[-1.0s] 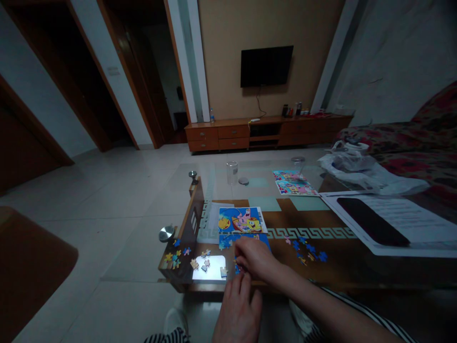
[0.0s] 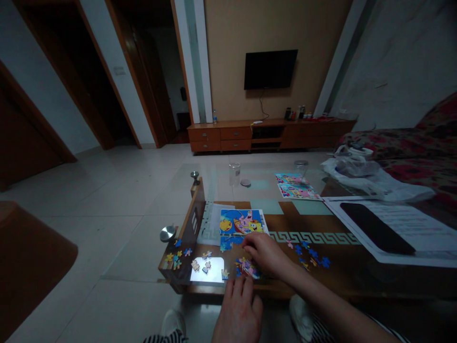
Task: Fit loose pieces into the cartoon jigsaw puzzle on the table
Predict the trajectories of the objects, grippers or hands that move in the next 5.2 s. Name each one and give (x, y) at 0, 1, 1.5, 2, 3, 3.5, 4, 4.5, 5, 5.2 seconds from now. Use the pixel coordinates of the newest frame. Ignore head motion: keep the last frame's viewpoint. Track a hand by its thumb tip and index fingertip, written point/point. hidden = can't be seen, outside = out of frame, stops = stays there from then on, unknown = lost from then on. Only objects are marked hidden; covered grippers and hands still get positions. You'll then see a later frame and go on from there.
right hand: (247, 248)/(243, 250) (245, 264)/(239, 260) (243, 265)/(240, 261) (244, 265)/(237, 260) (244, 254)/(242, 259) (242, 256)/(241, 261) (241, 256)/(242, 261) (241, 258)/(239, 263) stops

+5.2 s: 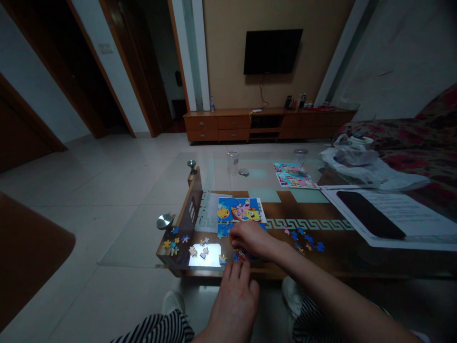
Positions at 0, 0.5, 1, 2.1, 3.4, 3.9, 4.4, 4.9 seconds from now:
small jigsaw piece: (231, 239) (233, 238) (232, 236) (235, 239) (238, 241) (238, 241) (240, 246) (239, 245)
left hand: (249, 286)/(251, 286) (250, 287)/(251, 286) (248, 284)/(252, 284) (229, 242)/(230, 243) (230, 243)/(237, 244) (233, 245)/(237, 246) stops
right hand: (238, 242)/(236, 248) (239, 242)/(237, 247) (237, 235)/(233, 237) (241, 233)/(239, 238) (246, 239)/(238, 242) (245, 239)/(238, 242) (249, 244)/(244, 248) (248, 247)/(245, 248)

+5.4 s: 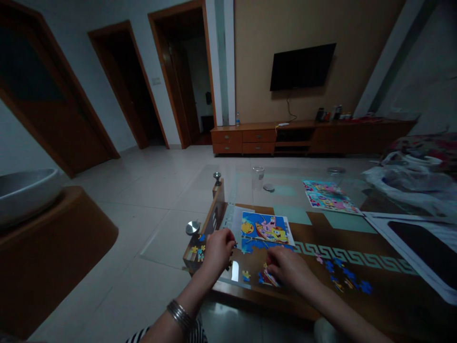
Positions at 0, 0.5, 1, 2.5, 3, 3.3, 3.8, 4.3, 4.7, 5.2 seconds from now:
black smartphone: (431, 250) (431, 250) (431, 250) outside (429, 233) (336, 219) (321, 265) (311, 272) (317, 280) (309, 273)
left hand: (231, 242)/(234, 243) (195, 244)/(198, 236) (197, 251)/(199, 245) unknown
right hand: (273, 267)/(270, 267) (273, 266)/(271, 267) (273, 257)/(273, 261) (415, 245)/(435, 246) (396, 231)/(410, 222) (293, 231)/(302, 208) (297, 221)/(278, 223) (292, 226)/(277, 226) stops

